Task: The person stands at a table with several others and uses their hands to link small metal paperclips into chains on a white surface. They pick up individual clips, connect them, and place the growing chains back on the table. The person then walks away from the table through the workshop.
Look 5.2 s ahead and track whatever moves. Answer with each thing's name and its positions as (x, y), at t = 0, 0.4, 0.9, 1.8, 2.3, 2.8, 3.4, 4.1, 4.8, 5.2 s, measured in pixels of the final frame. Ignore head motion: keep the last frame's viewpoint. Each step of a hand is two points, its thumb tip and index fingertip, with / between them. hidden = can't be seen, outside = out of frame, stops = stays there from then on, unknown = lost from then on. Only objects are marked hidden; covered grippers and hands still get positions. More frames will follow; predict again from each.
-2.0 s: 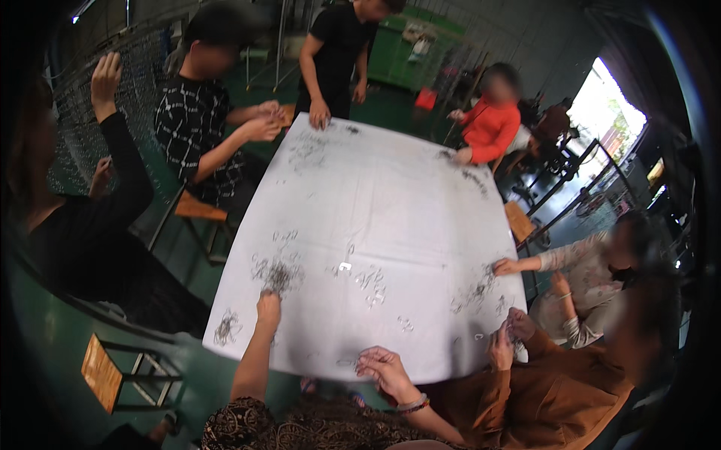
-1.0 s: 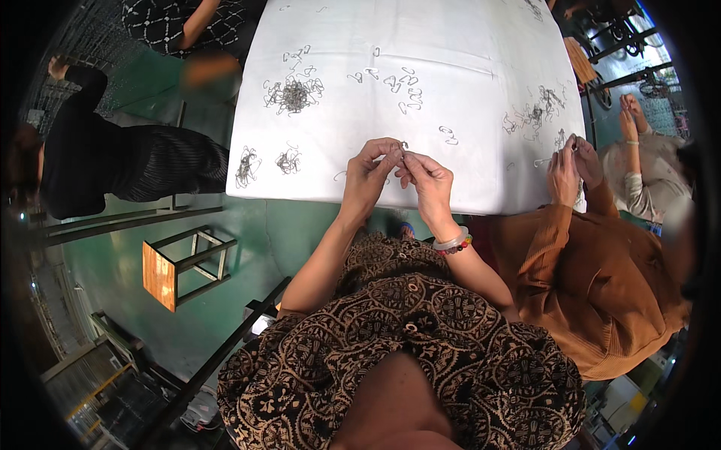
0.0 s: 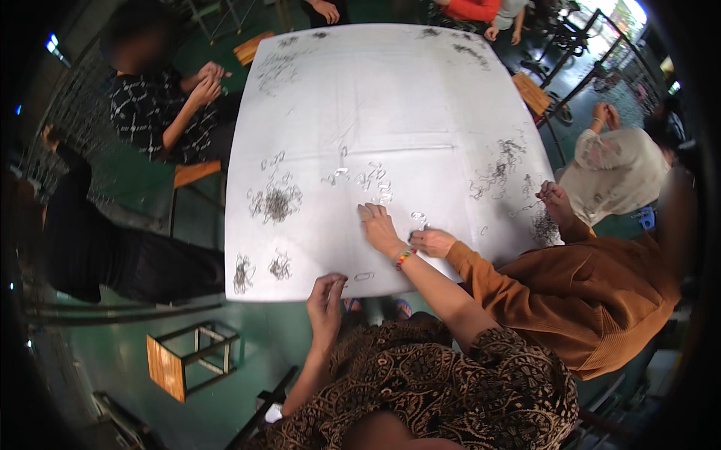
chain of metal clips: (344, 281) (319, 277) (326, 275) (350, 257) (372, 241) (367, 234) (369, 231) (364, 220) (314, 246) (337, 244)
left hand: (339, 281)/(340, 277) (311, 278)/(314, 274) (317, 273)/(319, 270) (347, 252)/(347, 249) (368, 242)/(368, 239) (301, 225)/(301, 220) (290, 213)/(291, 212) (350, 225)/(349, 219) (307, 241)/(304, 236) (339, 231)/(338, 225)
right hand: (365, 224)/(361, 207) (381, 226)/(373, 219) (394, 232)/(384, 224) (392, 240)/(393, 240) (375, 235)/(368, 233) (370, 226)/(364, 221) (374, 224)/(369, 216) (384, 215)/(380, 201) (402, 223)/(397, 218) (398, 217)/(394, 213)

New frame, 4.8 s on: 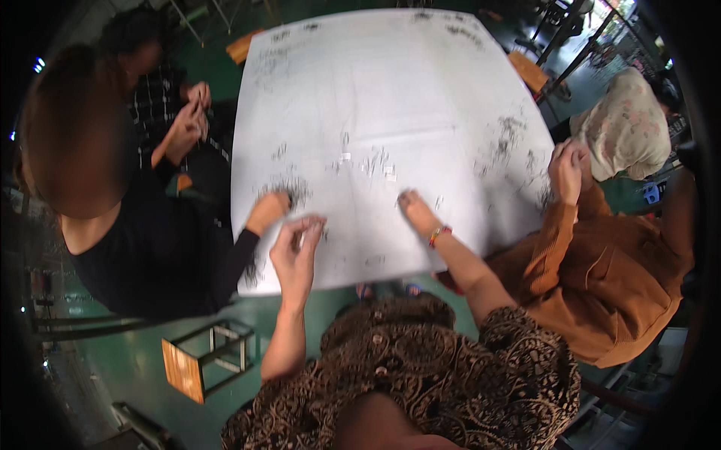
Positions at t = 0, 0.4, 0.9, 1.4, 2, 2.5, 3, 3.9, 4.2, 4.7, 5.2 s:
chain of metal clips: (324, 233) (347, 229) (403, 216) (446, 184) (442, 177) (425, 171) (406, 147) (453, 151) (456, 170) (462, 153) (443, 123)
left hand: (317, 228)/(315, 223) (349, 216)/(347, 211) (404, 214)/(405, 209) (385, 175)/(386, 172) (391, 148)/(394, 149) (430, 146)/(431, 144) (403, 137)/(401, 135) (444, 153)/(445, 149) (452, 162)/(451, 148) (326, 173)/(326, 172) (379, 101)/(382, 100)
right hand: (409, 206)/(403, 201) (405, 200)/(401, 196) (417, 206)/(427, 194) (461, 181)/(476, 175) (452, 170)/(463, 160) (442, 171)/(448, 156) (449, 207)/(444, 201) (465, 154)/(464, 153) (479, 153)/(478, 152) (502, 135)/(499, 134) (473, 95)/(473, 97)

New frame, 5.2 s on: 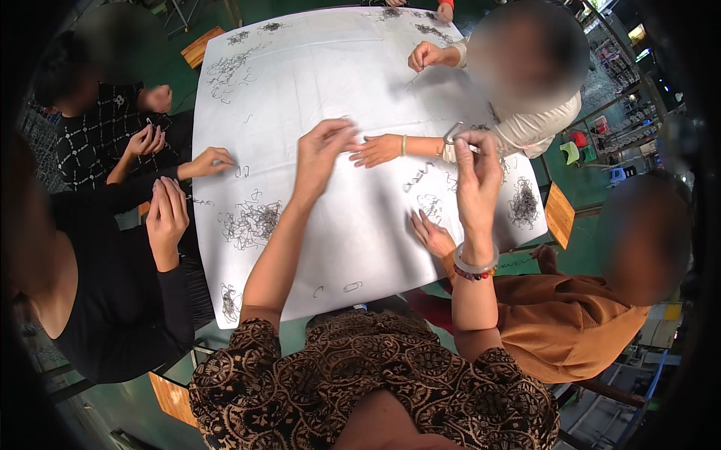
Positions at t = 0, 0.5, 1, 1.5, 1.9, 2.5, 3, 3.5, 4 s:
chain of metal clips: (422, 172) (431, 145) (449, 76) (469, 80) (469, 85) (462, 100) (466, 119) (473, 110) (480, 112)
short chain of metal clips: hidden hidden hidden (537, 62) (537, 62) (537, 62) (518, 87) (514, 95) (498, 104)
left hand: (346, 135)/(349, 131) (440, 94)/(439, 91) (455, 56)/(452, 55) (474, 55)/(470, 53) (476, 64)/(474, 63) (471, 76)/(467, 75) (479, 88)/(474, 86) (482, 85)/(479, 84) (481, 82)/(478, 80)
right hand: (459, 141)/(458, 142) (446, 119)/(447, 109) (525, 83)/(522, 78) (570, 92)/(564, 88) (491, 90)/(487, 82) (478, 91)/(466, 83) (477, 100)/(468, 96) (472, 115)/(467, 111) (469, 119)/(465, 115)

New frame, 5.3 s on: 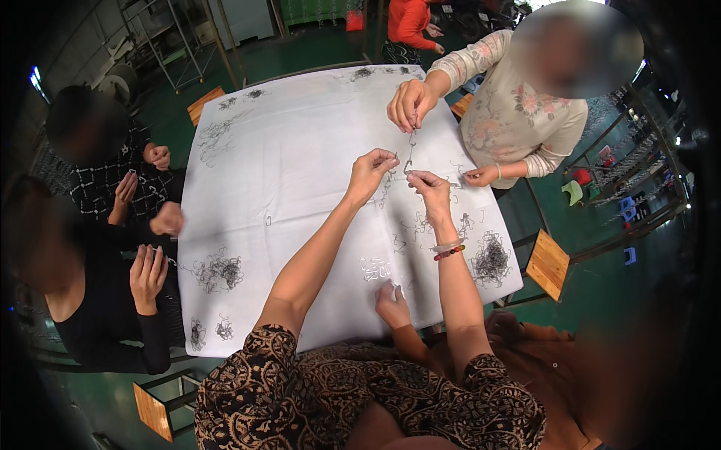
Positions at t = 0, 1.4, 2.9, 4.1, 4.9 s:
chain of metal clips: (385, 189) (397, 210) hidden hidden hidden
short chain of metal clips: (410, 155) (414, 139) hidden hidden hidden
left hand: (394, 160)/(394, 159) (400, 171)/(395, 158) (425, 367)/(429, 362) (434, 335)/(429, 328) (487, 261)/(480, 255)
right hand: (409, 178)/(409, 174) (434, 186)/(439, 173) (476, 394)/(484, 382) (503, 375)/(501, 370) (527, 359)/(523, 361)

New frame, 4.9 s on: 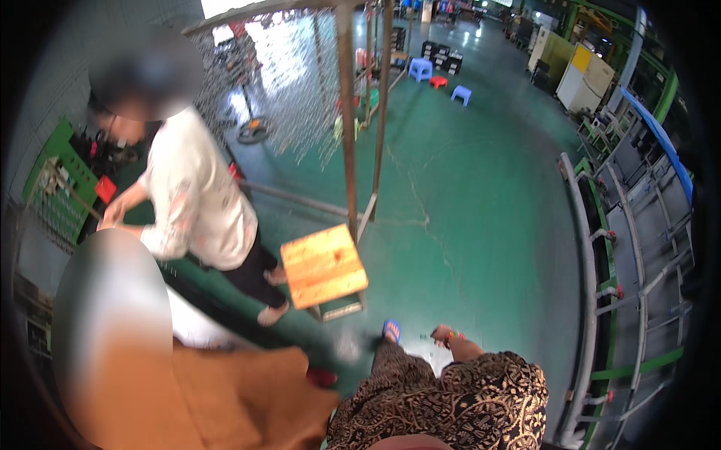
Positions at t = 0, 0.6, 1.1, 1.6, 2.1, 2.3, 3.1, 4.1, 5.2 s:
left hand: (249, 351)/(244, 349) (381, 269)/(375, 268) (521, 137)/(521, 139) (510, 128)/(508, 131) (510, 105)/(509, 108) (512, 98)/(511, 101) (514, 70)/(515, 72) (505, 49)/(504, 50) (490, 35)/(489, 36)
right hand: (430, 335)/(431, 338) (478, 269)/(474, 270) (504, 179)/(497, 179) (515, 138)/(507, 138) (543, 104)/(538, 104) (541, 111)/(539, 111) (529, 94)/(527, 94) (517, 64)/(516, 65) (496, 42)/(495, 42)

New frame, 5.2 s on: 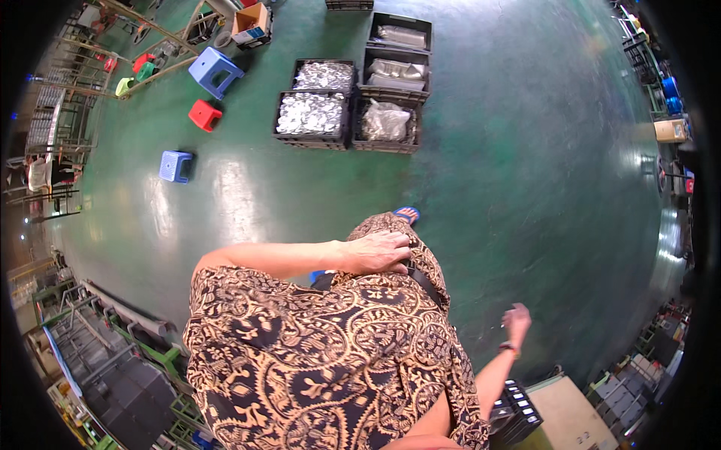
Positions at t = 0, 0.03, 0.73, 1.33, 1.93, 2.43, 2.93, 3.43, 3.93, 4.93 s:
left hand: (403, 273)/(403, 258) (416, 268)/(415, 253) (555, 190)/(554, 181) (602, 116)/(597, 109) (626, 92)/(618, 89) (628, 60)/(624, 58) (629, 52)/(629, 55) (643, 60)/(641, 60) (648, 59)/(647, 61) unknown
right hand: (514, 310)/(516, 304) (505, 312)/(507, 307) (596, 213)/(595, 211) (604, 185)/(602, 187) (629, 154)/(628, 152) (636, 68)/(634, 71) (648, 64)/(644, 59) (653, 63)/(651, 62) (652, 62)/(651, 62) (662, 76)/(661, 75)

